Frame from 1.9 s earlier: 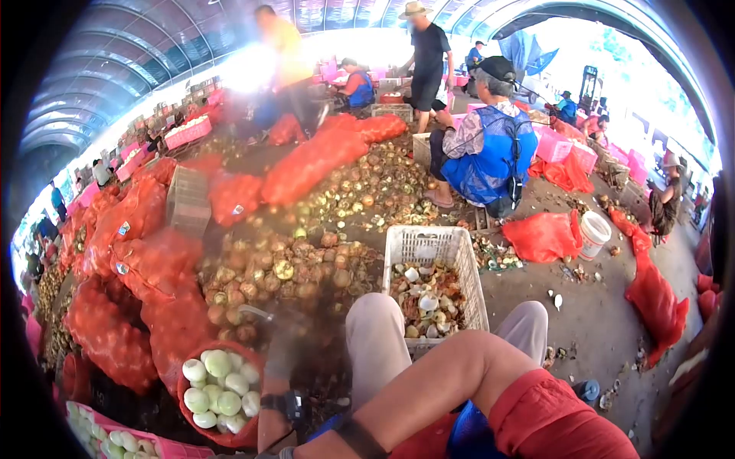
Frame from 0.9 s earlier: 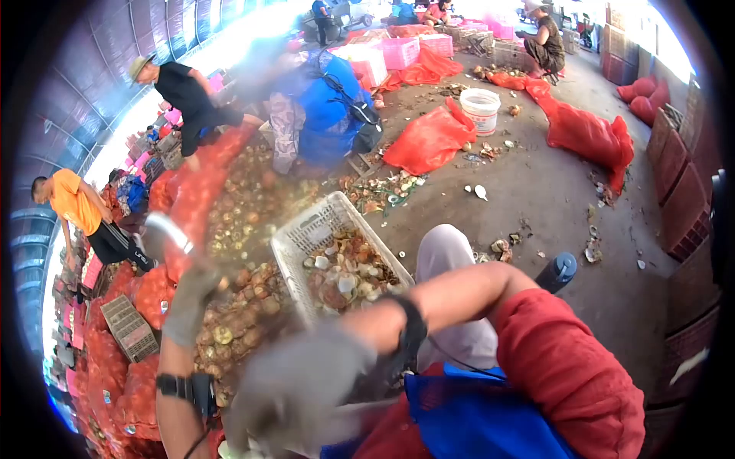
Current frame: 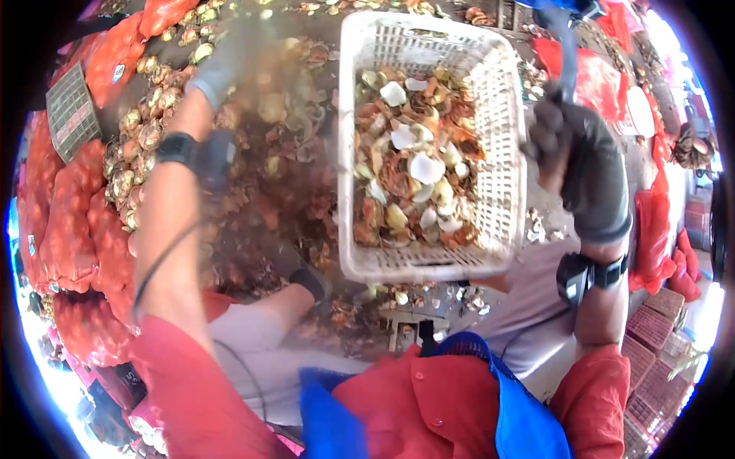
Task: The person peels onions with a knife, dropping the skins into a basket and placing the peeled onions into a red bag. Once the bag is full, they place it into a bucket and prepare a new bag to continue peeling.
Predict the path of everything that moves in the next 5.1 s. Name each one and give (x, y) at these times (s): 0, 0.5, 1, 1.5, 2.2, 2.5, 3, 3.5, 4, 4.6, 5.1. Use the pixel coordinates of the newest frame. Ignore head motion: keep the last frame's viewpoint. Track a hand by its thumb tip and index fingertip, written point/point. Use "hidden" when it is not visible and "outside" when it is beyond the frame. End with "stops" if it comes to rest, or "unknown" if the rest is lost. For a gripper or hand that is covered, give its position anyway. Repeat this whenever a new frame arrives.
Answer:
curved peeling knife: (567, 67) (589, 105) (687, 173) (643, 164) (649, 190) (510, 329) (455, 272) (577, 271) (618, 279) (660, 333) (528, 228)
large yellow onion: hidden hidden hidden hidden (462, 293) (402, 315) (425, 311) (379, 253) (482, 428) (389, 241) (409, 236)
left hand: (277, 46)/(267, 42) (290, 104)/(273, 86) (312, 176)/(300, 166) unknown
right hand: (580, 101)/(545, 87) (598, 115)/(564, 90) (680, 231)/(651, 179) (597, 234)/(588, 201) (603, 273)/(595, 208) (520, 365)/(487, 310) (444, 306)/(431, 308) (540, 318)/(496, 261) (566, 315)/(539, 267) (588, 373)/(608, 294) (505, 276)/(479, 264)

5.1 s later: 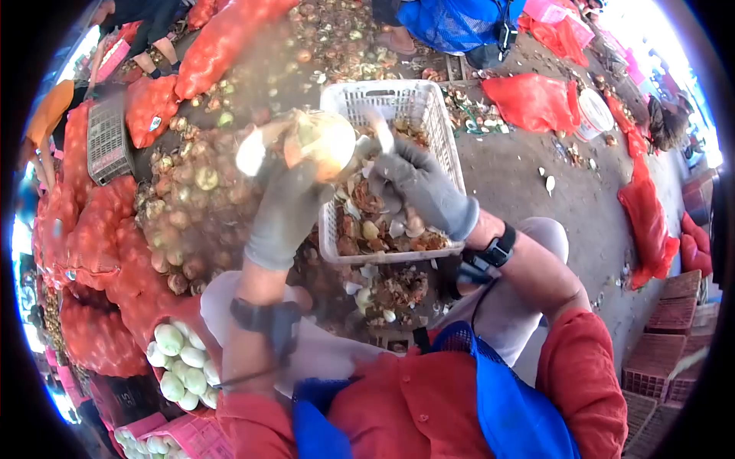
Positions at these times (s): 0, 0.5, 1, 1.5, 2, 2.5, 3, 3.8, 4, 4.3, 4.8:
curved peeling knife: (382, 133) (347, 182) (343, 193) (319, 187) (358, 170) (363, 132) (364, 183) (318, 112) (334, 110) (331, 130) (387, 100)
large yellow onion: (320, 146) (335, 159) (328, 173) (337, 195) (323, 160) (356, 200) (302, 157) (305, 152) (300, 142) (309, 151) (304, 138)
left hand: (328, 174)/(320, 141) (336, 187)/(337, 154) (350, 196)/(333, 149) (346, 211)/(338, 155) (350, 189)/(335, 136) (365, 222)/(358, 162) (305, 180)/(292, 122) (316, 182)/(290, 120) (281, 166)/(294, 109) (290, 163)/(309, 117) (275, 156)/(305, 125)
right hand: (382, 166)/(367, 165) (390, 185)/(385, 174) (376, 192)/(375, 176) (382, 190)/(379, 178) (390, 178)/(384, 170) (391, 154)/(390, 145) (373, 213)/(364, 217) (359, 166)/(348, 106) (377, 149)/(328, 116) (357, 161)/(324, 125) (376, 125)/(383, 78)

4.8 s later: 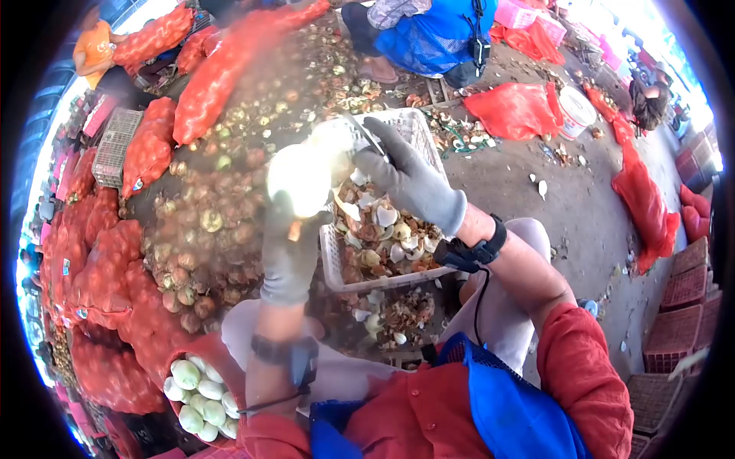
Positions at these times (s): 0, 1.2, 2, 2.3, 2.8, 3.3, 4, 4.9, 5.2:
curved peeling knife: (367, 137) (385, 149) (323, 200) (340, 190) (389, 172) (371, 174) (379, 147) (376, 143) (348, 168)
large yellow onion: (300, 179) (310, 191) (327, 228) (335, 235) (335, 196) (326, 201) (319, 186) (310, 196) (328, 211)
left hand: (277, 197)/(299, 167) (284, 195)/(305, 163) (301, 202)/(320, 190) (306, 213)/(321, 192) (336, 205)/(325, 166) (330, 215)/(318, 168) (306, 199)/(313, 159) (294, 200)/(316, 170) (313, 226)/(334, 177)
right hand: (361, 160)/(362, 118) (367, 161)/(366, 151) (364, 224)/(346, 184) (376, 220)/(358, 184) (378, 176)/(368, 156) (357, 202)/(346, 154) (364, 185)/(361, 160) (370, 182)/(370, 124) (365, 188)/(345, 157)

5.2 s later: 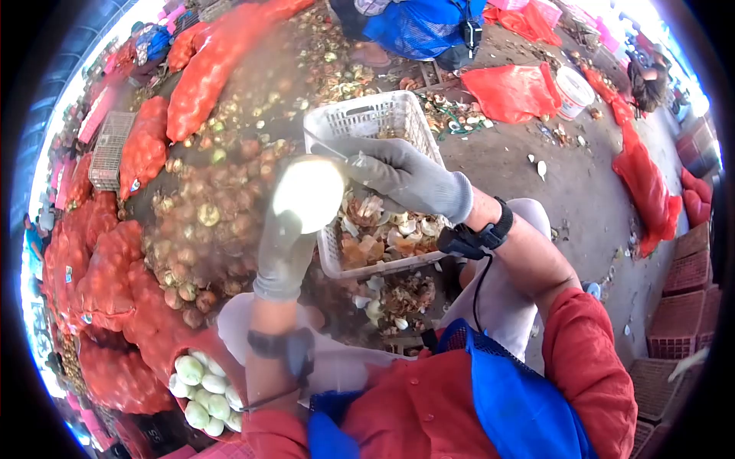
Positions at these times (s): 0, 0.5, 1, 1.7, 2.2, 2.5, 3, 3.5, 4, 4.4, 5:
curved peeling knife: (328, 148) (314, 148) (372, 85) (300, 159) (423, 59) (345, 127) (348, 114) (352, 101) (356, 87) (348, 111) (341, 135)
large yellow onion: (309, 194) (302, 178) (302, 191) (298, 189) (291, 176) (294, 168) (326, 162) (295, 162) (182, 281) (181, 401) (187, 369)
left hand: (292, 209)/(316, 160) (297, 207)/(290, 148) (295, 225)/(297, 147) (285, 202)/(301, 153) (328, 185)/(298, 142) (267, 171)/(309, 140) (300, 187)/(315, 162) (263, 220)/(263, 154) (194, 366)/(140, 305) (210, 405)/(181, 399) (234, 292)/(222, 297)
right hand: (346, 168)/(325, 138) (342, 181)/(318, 146) (394, 84)/(402, 127) (335, 188)/(316, 136) (426, 70)/(407, 96) (364, 150)/(364, 102) (365, 161)/(347, 131) (297, 208)/(289, 133) (369, 105)/(357, 117) (330, 133)/(329, 149) (341, 144)/(347, 138)

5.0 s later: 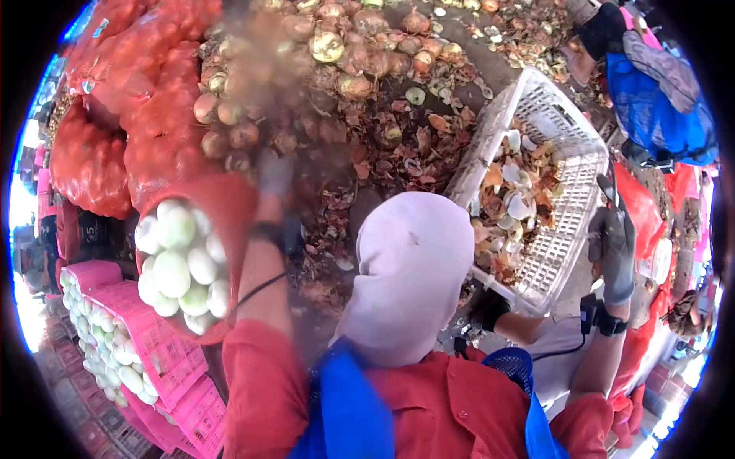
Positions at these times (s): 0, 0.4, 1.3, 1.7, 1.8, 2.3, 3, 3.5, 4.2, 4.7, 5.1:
curved peeling knife: (612, 186) (612, 165) hidden hidden hidden hidden (644, 237) (615, 243) (638, 225) (654, 204) (701, 230)
reddish-brown onion: hidden hidden (590, 124) (636, 222) (641, 231) (664, 256) (632, 199) (642, 245) (616, 194) (660, 236) (611, 183)
left hand: (299, 153)/(276, 145) (292, 174)/(288, 173) (600, 135)/(572, 66) (657, 231)/(643, 145) (663, 241)/(651, 157) (675, 270)/(693, 180) (646, 139)/(648, 163) (662, 232)/(656, 207) (627, 201)/(616, 143) (659, 267)/(661, 188) (596, 193)/(595, 144)
right hand: (615, 205)/(603, 184) (616, 176)/(601, 164) unknown

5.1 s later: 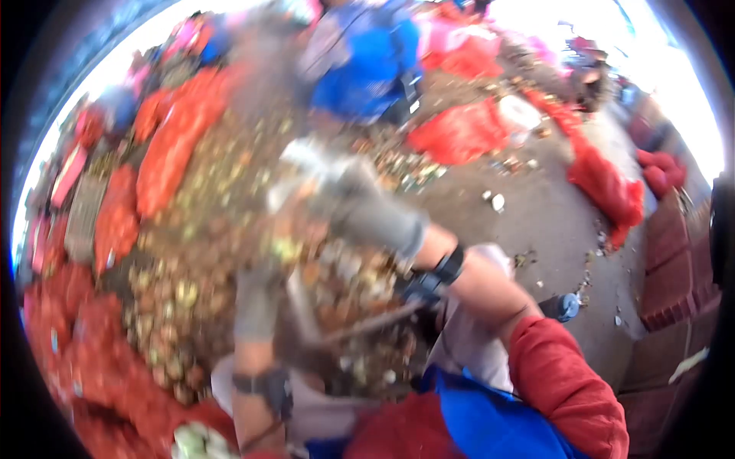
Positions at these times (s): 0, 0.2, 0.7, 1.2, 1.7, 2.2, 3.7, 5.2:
curved peeling knife: (312, 161) (305, 198) (295, 264) (304, 272) (325, 248) (315, 245) hidden (342, 191)
reddish-brown onion: (287, 229) (266, 242) (285, 254) (286, 257) (302, 264) (270, 240) (294, 269) (298, 260)
left hand: (272, 255)/(262, 230) (242, 251)/(264, 230) (286, 268)/(281, 233) (306, 274)/(280, 233) (307, 283)/(293, 238) (261, 258)/(262, 227) (310, 287)/(281, 237) (290, 257)/(294, 227)
right hand: (308, 200)/(305, 204) (331, 228)/(322, 239) (333, 258)/(325, 251) (328, 244)/(318, 234) (335, 256)/(339, 247) (323, 267)/(331, 270) (334, 251)/(316, 229) (338, 229)/(329, 221)

